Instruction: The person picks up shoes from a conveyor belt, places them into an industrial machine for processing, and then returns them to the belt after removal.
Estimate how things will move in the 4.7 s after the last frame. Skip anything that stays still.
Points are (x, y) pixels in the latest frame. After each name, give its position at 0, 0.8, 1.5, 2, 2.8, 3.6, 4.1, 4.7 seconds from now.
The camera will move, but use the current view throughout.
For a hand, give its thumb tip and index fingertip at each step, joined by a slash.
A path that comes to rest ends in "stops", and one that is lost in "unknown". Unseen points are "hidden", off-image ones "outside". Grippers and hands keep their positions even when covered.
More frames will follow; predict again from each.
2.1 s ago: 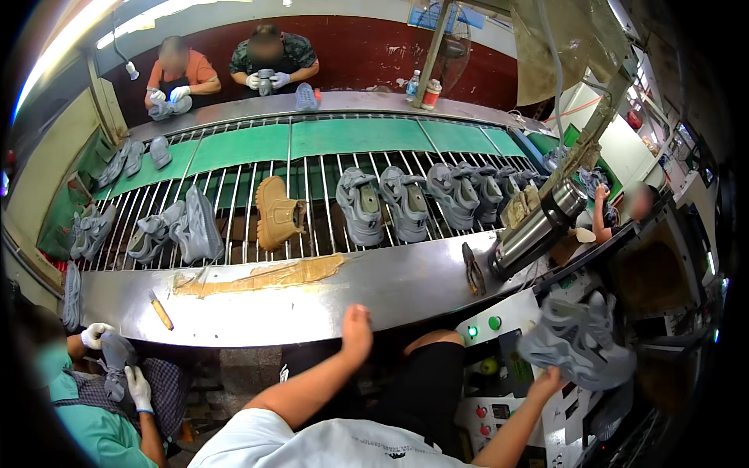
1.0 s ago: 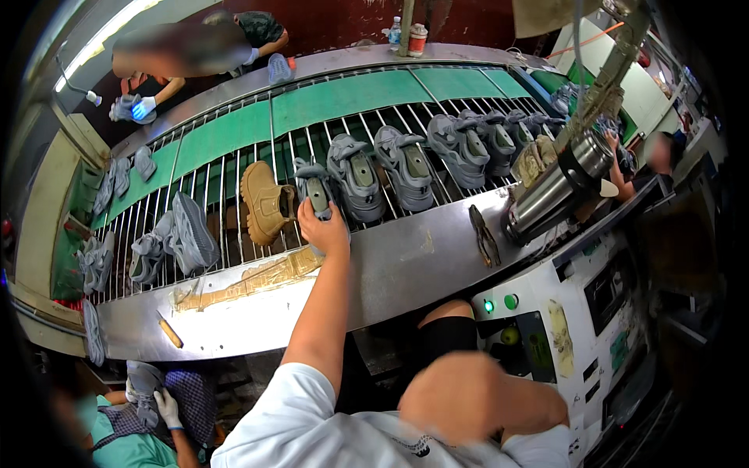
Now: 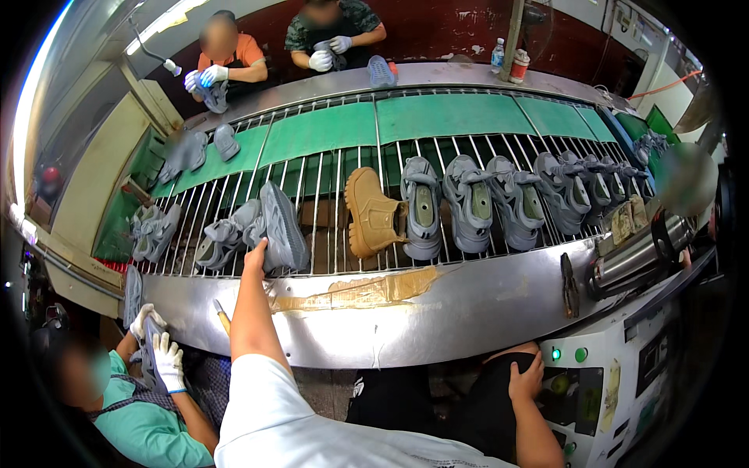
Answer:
grey sneaker: (280, 228) (303, 243) (617, 403) (670, 357) (669, 357) hidden hidden hidden
left hand: (264, 238)/(263, 250) (275, 270)/(281, 259) (517, 398)/(523, 393) (394, 327)/(391, 331) (521, 349)/(515, 336) (352, 336)/(357, 335) (395, 367)/(394, 363) (371, 414)/(393, 371)
right hand: (515, 366)/(542, 353) (505, 372)/(525, 358) (616, 431)/(627, 402) (684, 342)/(691, 349) (635, 432)/(648, 429) unknown

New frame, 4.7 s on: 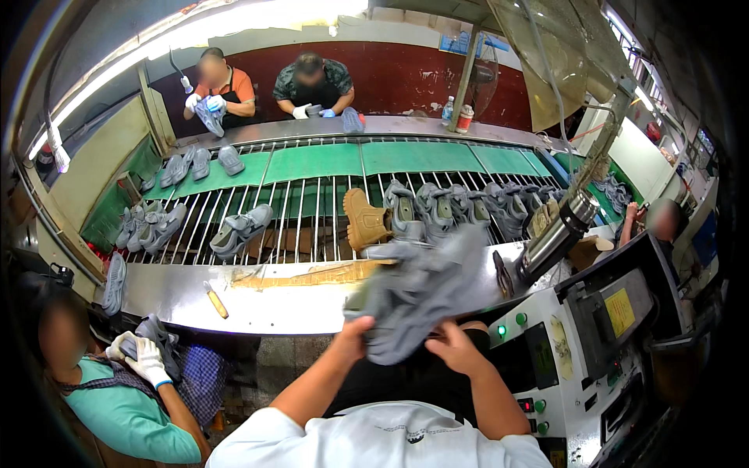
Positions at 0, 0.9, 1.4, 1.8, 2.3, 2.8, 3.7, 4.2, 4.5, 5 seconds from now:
grey sneaker: (415, 292) (321, 223) (349, 222) stops
tan ankle boot: (365, 220) (365, 220) (365, 220) (365, 211) (368, 255) (529, 347) (645, 405) (630, 410) stops
left hand: (373, 324)/(382, 303) (328, 238)/(307, 229) (374, 252)/(362, 229) (376, 235)/(363, 215) (344, 262)/(348, 256) (482, 399)/(496, 359) (359, 227)/(360, 233) (367, 293)/(367, 294) (469, 355)/(470, 356) (521, 427)/(514, 428)
right hand: (433, 346)/(428, 328) (456, 351)/(456, 368) (452, 353)/(452, 369) (454, 353)/(456, 370) (439, 326)/(435, 322) (533, 366)/(518, 349) (647, 401)/(663, 403) (629, 405)/(639, 413) (605, 454)/(607, 456) outside

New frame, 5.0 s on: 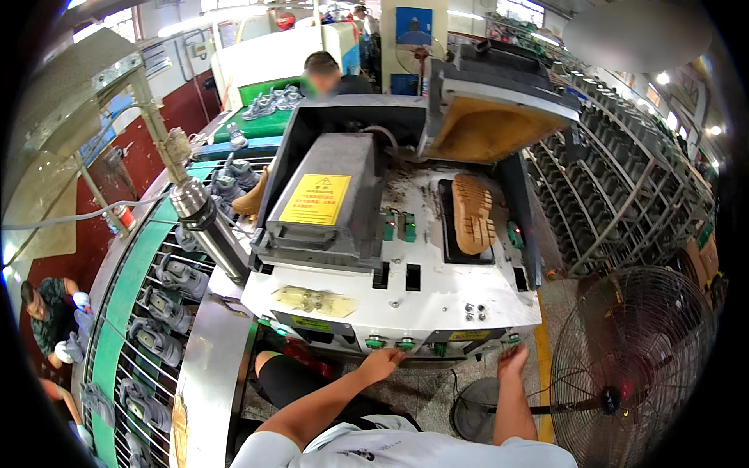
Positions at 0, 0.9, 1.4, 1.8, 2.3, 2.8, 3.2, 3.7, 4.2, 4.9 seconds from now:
grey sneaker: hidden (336, 199) (341, 186) (343, 238) (171, 393) (164, 376) (153, 365) (157, 360) stops
grey sneaker: hidden (69, 341) (69, 341) (69, 341) (69, 341) (69, 341) (69, 341) (69, 341) (112, 347) (128, 424)
left hand: (400, 355)/(400, 357) (211, 444)/(217, 444) (215, 444)/(222, 445) (240, 417)/(239, 414) (182, 415)/(176, 410) (177, 378)/(160, 388) (172, 370)/(154, 376) (117, 375)/(112, 376) (122, 361)/(116, 367) (153, 462)/(159, 455)
right hand: (520, 343)/(513, 352) (316, 207)/(347, 177) (326, 218)/(363, 189) (342, 287)/(355, 249) (212, 409)/(197, 388) (279, 413)/(275, 405) (247, 401)/(245, 397) (203, 381)/(202, 377) (209, 385)/(208, 382) (195, 391)/(187, 383)

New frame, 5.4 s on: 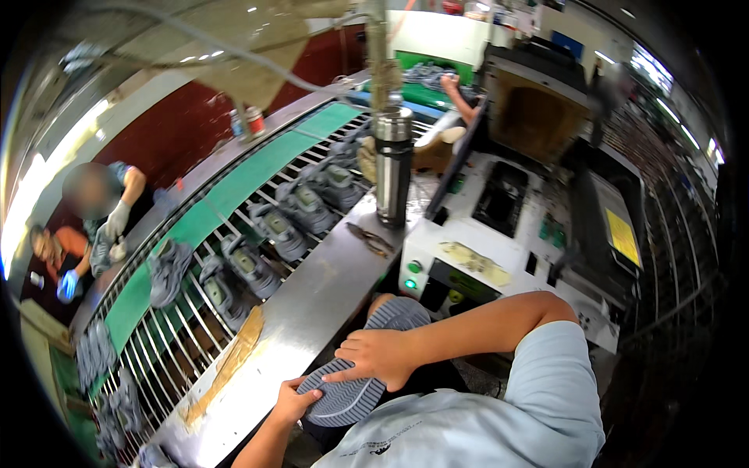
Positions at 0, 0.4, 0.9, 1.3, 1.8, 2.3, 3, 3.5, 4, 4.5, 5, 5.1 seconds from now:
tan ankle boot: hidden hidden hidden (602, 246) (602, 246) (602, 248) (586, 303) (276, 319) (210, 309) (212, 296) (217, 301) (217, 301)
grey sneaker: (363, 365) (467, 274) (518, 189) (509, 191) (500, 190) (500, 190) hidden hidden hidden hidden hidden hidden
grey sneaker: (169, 273) (169, 273) (169, 273) (169, 273) (169, 273) (169, 273) (169, 273) (169, 273) (169, 273) (169, 273) (177, 261) (181, 260)
left hand: (318, 389)/(318, 381) (286, 329)/(297, 331) (296, 352)/(300, 354) (293, 349)/(297, 351) (372, 275)/(372, 273) (385, 269)/(395, 271) (439, 326)/(442, 318) (258, 358)/(263, 336) (212, 314)/(206, 315) (233, 311)/(214, 309) (177, 249)/(160, 249) (180, 249)/(168, 248)
right hand: (386, 379)/(327, 370) (489, 288)/(498, 245) (514, 169)/(534, 165) (499, 180)/(521, 179) (586, 258)/(603, 245) (594, 250)/(611, 241) (556, 310)/(561, 299) (392, 341)/(374, 332) (366, 342)/(364, 347) (276, 306)/(277, 303) stops

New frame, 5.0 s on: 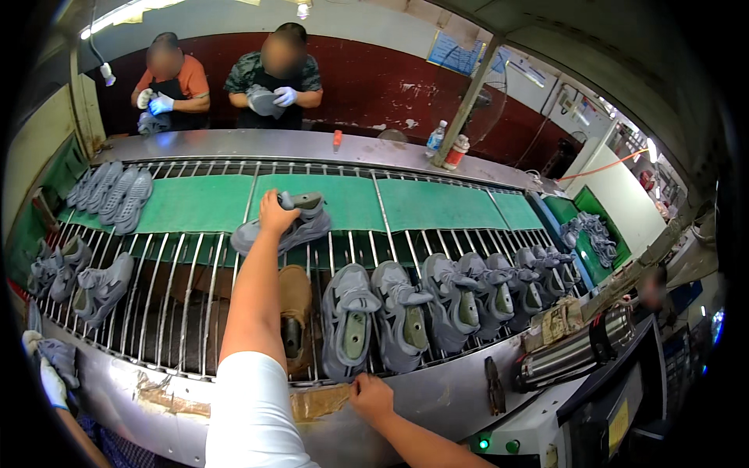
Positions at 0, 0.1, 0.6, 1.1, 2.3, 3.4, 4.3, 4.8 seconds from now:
grey sneaker: (284, 226) (289, 225) (197, 288) outside hidden hidden hidden hidden
left hand: (294, 210)/(274, 190) (296, 211)/(282, 195) (218, 267)/(211, 249) outside outside outside (294, 435)/(296, 440) (296, 442)/(300, 450)
right hand: (355, 383)/(360, 383) (356, 383)/(361, 384) (353, 377)/(357, 379) outside unknown

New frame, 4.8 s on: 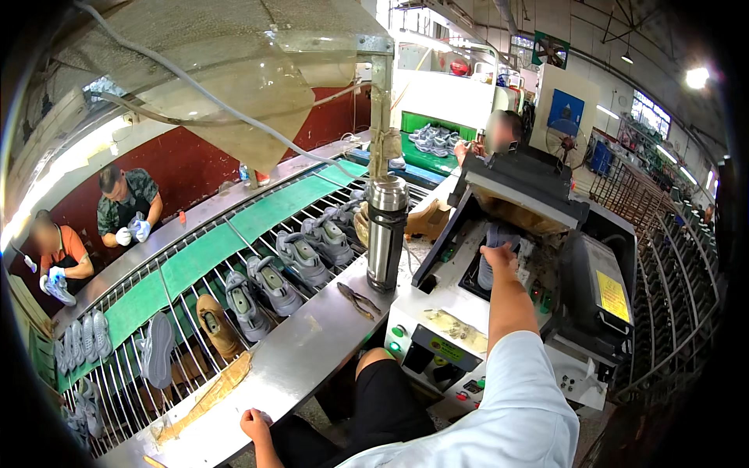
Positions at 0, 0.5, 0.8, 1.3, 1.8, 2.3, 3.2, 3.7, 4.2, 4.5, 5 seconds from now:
grey sneaker: (496, 254) (510, 271) (416, 296) (202, 407) (194, 347) (197, 336) stops
grey sneaker: (157, 349) (157, 349) (157, 349) (157, 349) (157, 349) (156, 346) (194, 414) (387, 352) (511, 264) (496, 262) (495, 260)
left hand: (251, 408)/(259, 414) (257, 408)/(264, 412) (330, 397)/(323, 382) (221, 426)/(196, 422) (208, 360)/(184, 358) (180, 363)/(172, 346) (179, 429)/(195, 413) (300, 370)/(307, 370) (273, 400)/(276, 401) (274, 405)/(276, 409) (281, 388)/(287, 388)
right hand: (482, 249)/(510, 242) (482, 296)/(524, 291) (411, 339)/(419, 311) (265, 410)/(252, 397) (285, 373)/(285, 370) (283, 377)/(284, 375) (284, 386)/(283, 378) (418, 351)/(396, 339) (514, 248)/(536, 238) (492, 246)/(517, 238) (487, 299)/(504, 285)

